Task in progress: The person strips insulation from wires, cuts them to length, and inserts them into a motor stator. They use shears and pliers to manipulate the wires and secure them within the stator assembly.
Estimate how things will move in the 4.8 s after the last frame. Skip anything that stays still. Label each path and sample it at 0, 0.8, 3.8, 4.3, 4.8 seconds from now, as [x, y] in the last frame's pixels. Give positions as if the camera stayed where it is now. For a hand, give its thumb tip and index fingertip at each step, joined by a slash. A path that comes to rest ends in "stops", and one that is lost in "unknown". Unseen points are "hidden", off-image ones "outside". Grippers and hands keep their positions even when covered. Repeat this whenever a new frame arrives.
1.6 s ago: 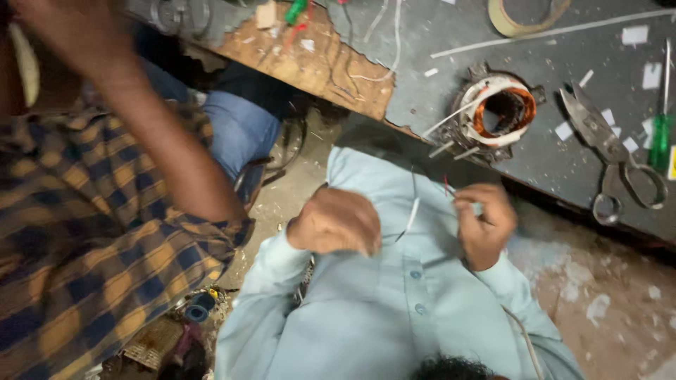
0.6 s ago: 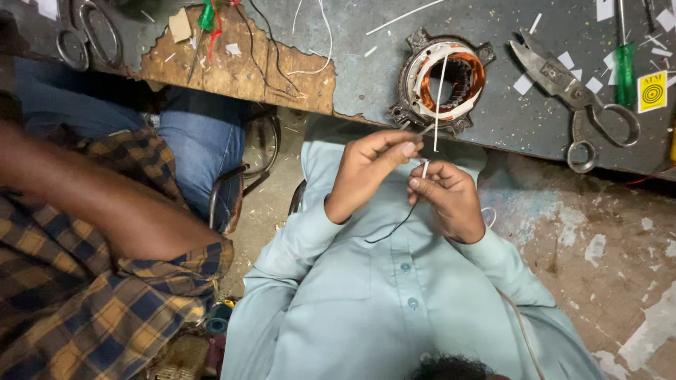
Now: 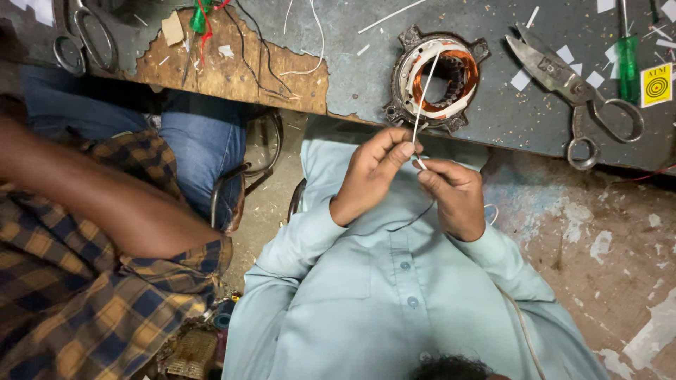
large steel shears: [574, 90] [574, 90] [574, 90] [574, 90] [584, 147]
left hand: [409, 146]/[417, 143] [406, 145]/[413, 138] outside outside outside
right hand: [422, 176]/[418, 163] [430, 167]/[423, 162] outside outside [574, 194]/[597, 184]

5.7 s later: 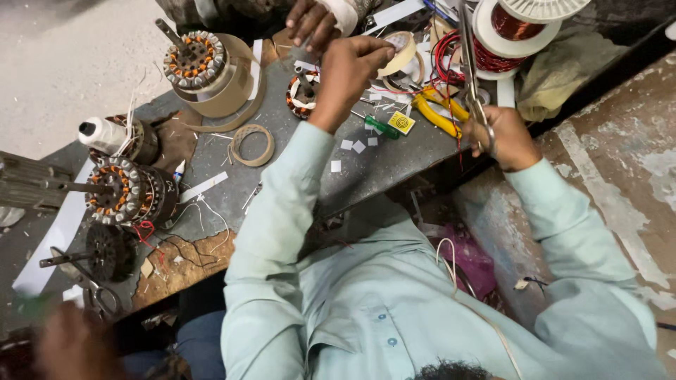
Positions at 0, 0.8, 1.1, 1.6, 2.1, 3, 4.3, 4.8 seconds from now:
large steel shears: [473, 95] [393, 146] [387, 141] stops
short piece of thin copper wire: [423, 58] [390, 354] [407, 352] [432, 356] stops
left hand: [393, 51]/[392, 49] [281, 319]/[288, 312] [295, 322]/[302, 316] [281, 284]/[282, 275] [275, 232]/[265, 228] [304, 238]/[290, 241] [269, 226]/[258, 218] [280, 225]/[267, 202]
right hand: [467, 129]/[465, 132] [387, 187]/[389, 179] [334, 249]/[332, 241] [285, 200]/[269, 179] [282, 191]/[277, 185] [317, 223]/[314, 217] [306, 220]/[297, 214] [306, 220]/[297, 214]

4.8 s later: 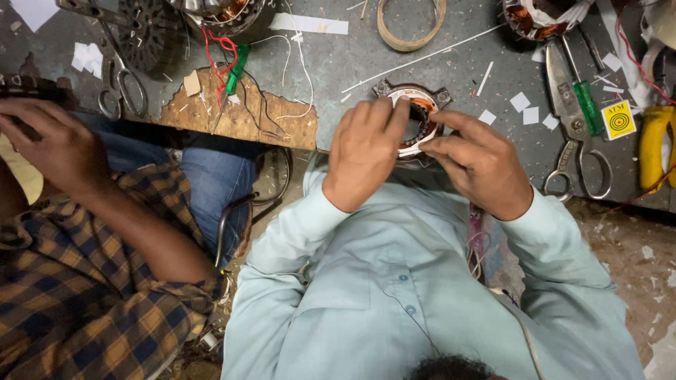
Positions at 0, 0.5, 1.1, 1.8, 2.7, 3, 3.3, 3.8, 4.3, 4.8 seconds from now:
copper-wound motor stator in metal housing: [414, 120] [401, 115] [401, 114] [403, 110] [387, 103] [391, 104] [394, 109] [395, 112] [390, 114] [387, 112]
short piece of thin copper wire: [417, 325] [417, 325] [417, 325] [417, 325] [476, 329] [498, 331] [468, 121] [445, 125] [444, 144] hidden
left hand: [395, 135]/[406, 96] [371, 161]/[358, 155] [390, 161]/[394, 146] [406, 151]/[402, 136] [403, 151]/[397, 135] [407, 153]/[401, 138] [412, 159]/[406, 143] [415, 164]/[409, 149] [412, 162]/[406, 148] [414, 160]/[402, 140]
right hand: [429, 154]/[428, 141] [426, 149]/[425, 137] [424, 148]/[422, 136] [437, 150]/[435, 133] [435, 190]/[430, 170] [462, 262]/[450, 263] [458, 110]/[453, 100] [425, 98]/[422, 87] [426, 123]/[422, 113] [430, 149]/[411, 138]

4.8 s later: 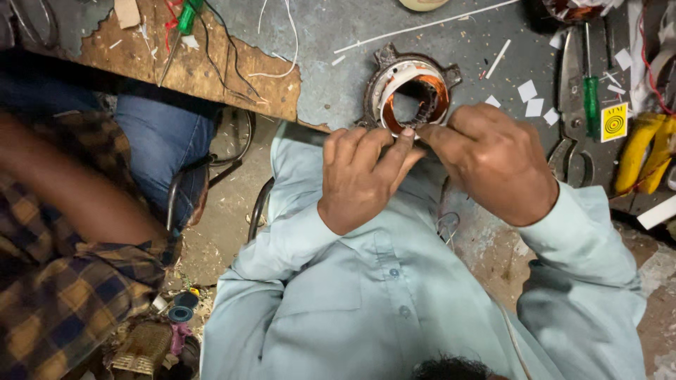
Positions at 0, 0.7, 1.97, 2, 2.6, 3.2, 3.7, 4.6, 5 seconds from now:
copper-wound motor stator in metal housing: [409, 97] [410, 93] [415, 103] [412, 106] [408, 110] [405, 120] [417, 117] stops
large steel shears: [573, 121] [573, 121] [573, 121] [573, 121] [573, 121] [561, 138] [553, 192] [413, 202] [414, 202]
left hand: [416, 153]/[411, 130] [402, 161]/[413, 143] [410, 161]/[419, 149] [407, 163]/[418, 150] [404, 164]/[410, 153] [410, 166]/[420, 144] [407, 164]/[431, 142] [416, 168]/[411, 149] [408, 177]/[404, 149]
right hand: [439, 145]/[421, 129] [439, 133]/[428, 126] [420, 175]/[423, 164] [420, 176]/[423, 165] [432, 148]/[437, 141] [537, 204]/[546, 200] [493, 244]/[509, 221] [429, 248]/[422, 251] [441, 253]/[426, 252]

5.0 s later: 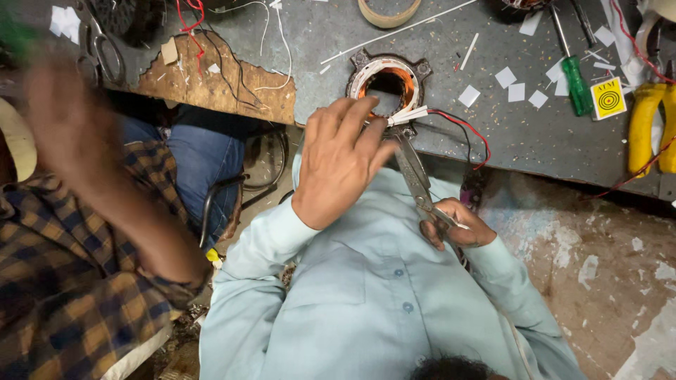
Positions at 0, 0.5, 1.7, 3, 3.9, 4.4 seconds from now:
copper-wound motor stator in metal housing: [387, 91] [394, 91] [400, 101] stops
large steel shears: [420, 192] [418, 190] [580, 122] [585, 127] stops
left hand: [391, 148]/[381, 121] [379, 144]/[386, 119] [364, 117]/[363, 94] [394, 99]/[401, 82] [394, 89]/[390, 73] [394, 86]/[400, 63]
right hand: [448, 236]/[438, 239] [456, 230]/[433, 234] [564, 184]/[576, 173] [413, 83]/[424, 74] [420, 97]/[420, 88] [416, 94]/[419, 86]

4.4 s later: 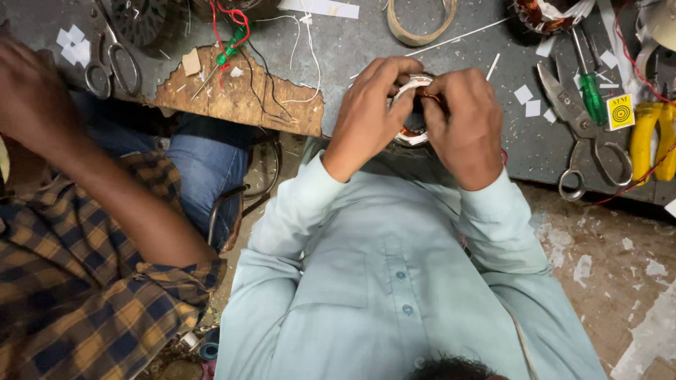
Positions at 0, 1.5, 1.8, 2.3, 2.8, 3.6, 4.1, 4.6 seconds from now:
copper-wound motor stator in metal housing: [414, 110] [422, 123] [442, 141] [489, 162] [592, 170] outside outside outside
black lead wire with white sleeve: hidden [493, 150] [513, 158] [557, 159] outside outside outside hidden
left hand: [408, 90]/[413, 68] [360, 140]/[362, 127] [385, 164]/[395, 153] [475, 168]/[490, 144] [548, 105]/[574, 82] outside [675, 131]/[673, 129] outside
right hand: [430, 98]/[435, 90] [451, 157]/[451, 128] [475, 170]/[466, 140] [512, 194]/[498, 171] [608, 216]/[612, 172] [663, 243]/[669, 195] [667, 236]/[670, 189] [547, 177]/[578, 154]

